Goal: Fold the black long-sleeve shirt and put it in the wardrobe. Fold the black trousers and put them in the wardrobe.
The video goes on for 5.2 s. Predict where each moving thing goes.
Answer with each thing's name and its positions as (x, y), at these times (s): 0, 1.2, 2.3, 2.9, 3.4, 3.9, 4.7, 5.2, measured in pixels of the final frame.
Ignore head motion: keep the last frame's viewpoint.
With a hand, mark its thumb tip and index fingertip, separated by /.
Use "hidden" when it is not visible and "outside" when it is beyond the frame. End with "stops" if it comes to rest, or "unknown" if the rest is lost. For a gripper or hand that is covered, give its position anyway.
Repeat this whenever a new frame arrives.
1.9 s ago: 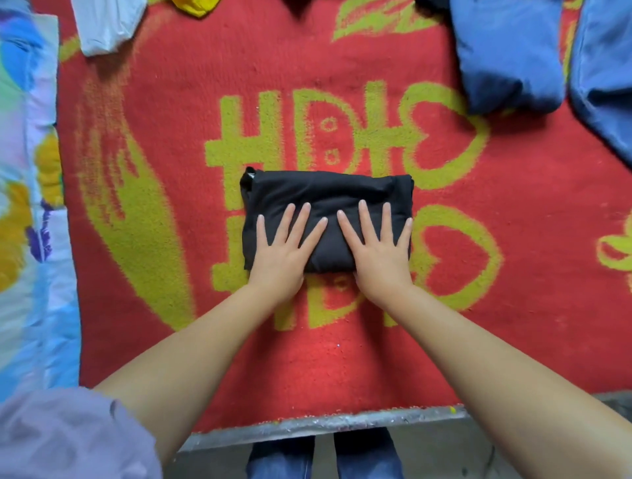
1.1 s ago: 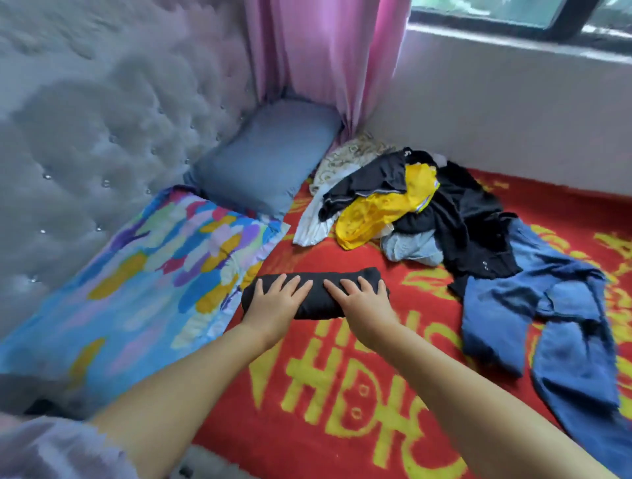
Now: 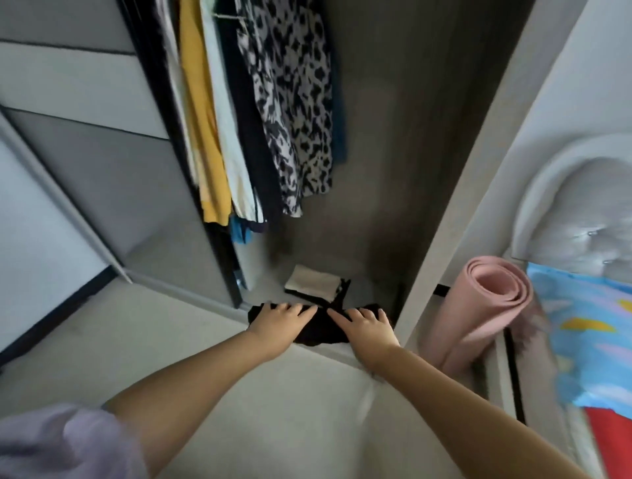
folded black garment: (320, 324) (313, 267) (314, 281) (314, 281) (314, 281) hidden hidden hidden
left hand: (283, 325)/(314, 298) (302, 270)/(313, 262) (316, 262)/(319, 259) (329, 194)/(330, 199) (308, 180)/(311, 187) (388, 265)/(390, 274) outside outside
right hand: (359, 338)/(332, 301) (330, 273)/(321, 262) (326, 264)/(328, 266) (352, 201)/(356, 210) (341, 199)/(348, 209) (424, 310)/(426, 327) outside outside

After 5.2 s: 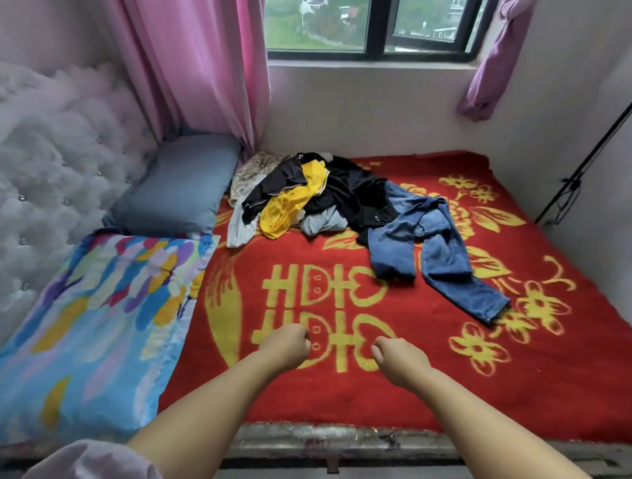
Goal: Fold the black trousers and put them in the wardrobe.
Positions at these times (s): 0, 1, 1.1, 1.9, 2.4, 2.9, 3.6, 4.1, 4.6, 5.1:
black long-sleeve shirt: (341, 193) (341, 193) (341, 193) (338, 197) (344, 174) (397, 145) (365, 253) (372, 209) (368, 208) (376, 200)
left hand: (302, 337)/(305, 346) (341, 261)/(342, 256) (353, 248)/(349, 242) (330, 266)/(325, 274) (366, 250)/(361, 255) (371, 209)/(345, 185) (386, 143)/(397, 150) (366, 175)/(369, 166) (391, 114)/(381, 119) (335, 112)/(340, 122)
right hand: (374, 343)/(380, 356) (350, 282)/(348, 276) (350, 283)/(348, 277) (342, 275)/(340, 278) (355, 214)/(357, 214) (476, 65)/(465, 75) (380, 208)/(359, 157) (392, 101)/(401, 119) (414, 123)/(406, 130) (445, 95)/(431, 106)

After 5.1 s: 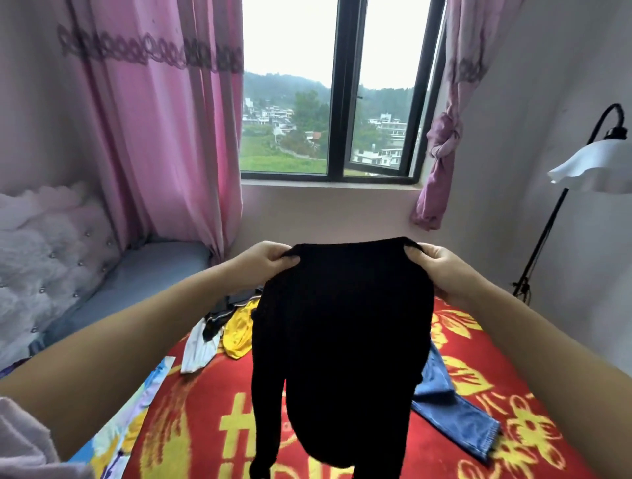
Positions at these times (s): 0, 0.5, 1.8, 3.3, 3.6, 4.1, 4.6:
black long-sleeve shirt: (346, 346) (337, 337) (318, 336) (268, 440) stops
left hand: (299, 259)/(304, 269) (321, 242)/(330, 247) (336, 260)/(338, 256) outside/(277, 461) outside/(276, 478) outside outside
right hand: (401, 248)/(389, 254) (386, 248)/(380, 258) (356, 330)/(354, 324) (367, 414)/(357, 406) (355, 403)/(353, 399) (399, 460)/(381, 433) (396, 430)/(400, 435)

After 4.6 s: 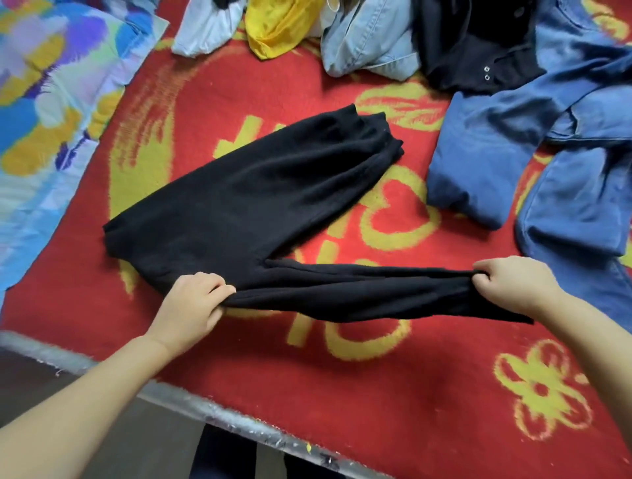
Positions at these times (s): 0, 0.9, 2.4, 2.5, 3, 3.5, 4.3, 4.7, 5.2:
black long-sleeve shirt: (255, 207) (251, 210) (250, 191) (244, 193) (243, 201) (244, 200) (259, 205) (260, 201) (258, 172)
left hand: (218, 302)/(228, 290) (287, 252)/(283, 250) (213, 245)/(211, 237) (213, 233)/(209, 228) (224, 279)/(214, 269) (284, 199)/(271, 169) (256, 175)/(254, 166) (157, 228)/(149, 225) (181, 144)/(181, 145)
right hand: (477, 272)/(476, 278) (442, 271)/(448, 275) (400, 123)/(407, 104) (358, 140)/(359, 112) (302, 141)/(327, 147) (307, 140)/(340, 130) (347, 136)/(361, 119) (201, 315)/(186, 270) (241, 259)/(236, 239)

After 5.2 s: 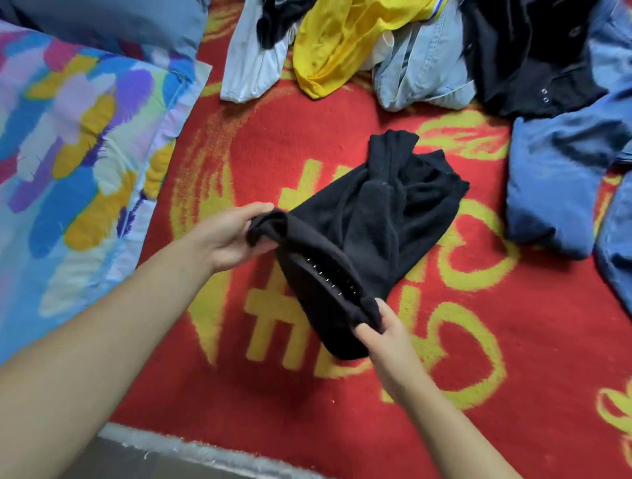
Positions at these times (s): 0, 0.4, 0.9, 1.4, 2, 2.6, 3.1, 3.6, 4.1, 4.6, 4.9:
black long-sleeve shirt: (360, 237) (371, 231) (370, 225) (371, 256) (377, 277) (389, 276) (377, 259) (382, 225) hidden hidden hidden
left hand: (272, 211)/(277, 215) (310, 216)/(295, 193) (289, 275)/(336, 249) (317, 299)/(326, 300) (330, 235)/(317, 235) (344, 264)/(332, 226) (317, 295)/(360, 264) (322, 251)/(357, 199) unknown
right hand: (350, 329)/(343, 309) (398, 268)/(393, 256) (321, 316)/(338, 259) (400, 316)/(365, 293) (428, 263)/(457, 261) (449, 286)/(473, 248) (389, 309)/(386, 257) (418, 254)/(391, 192) unknown

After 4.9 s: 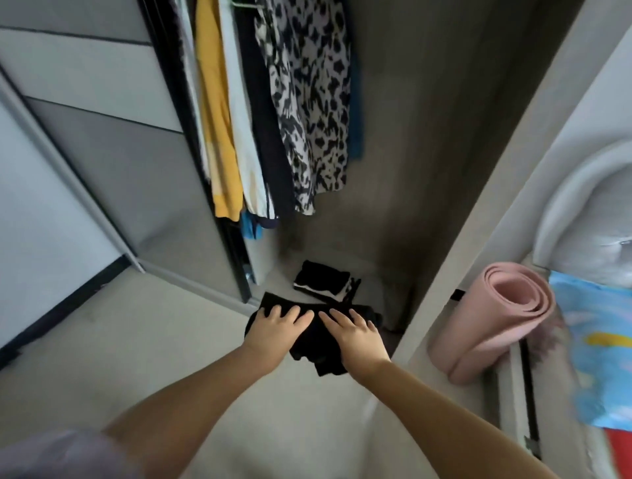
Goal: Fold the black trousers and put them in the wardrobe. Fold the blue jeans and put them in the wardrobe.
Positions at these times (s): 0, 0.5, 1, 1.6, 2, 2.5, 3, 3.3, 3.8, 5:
black long-sleeve shirt: (316, 334) (351, 274) (379, 273) (384, 298) (381, 298) (381, 298) (381, 298) (381, 298) hidden hidden
left hand: (285, 348)/(308, 307) (329, 274)/(346, 259) (367, 271)/(377, 262) (366, 312)/(380, 298) (372, 260)/(369, 260) (360, 191)/(358, 194) (324, 184)/(324, 189) (338, 204)/(339, 213) (479, 412)/(479, 414) unknown
right hand: (343, 352)/(324, 307) (368, 283)/(358, 258) (387, 277)/(384, 263) (382, 318)/(384, 301) (394, 270)/(392, 272) (383, 208)/(386, 213) (356, 206)/(362, 212) (373, 248)/(379, 258) outside unknown

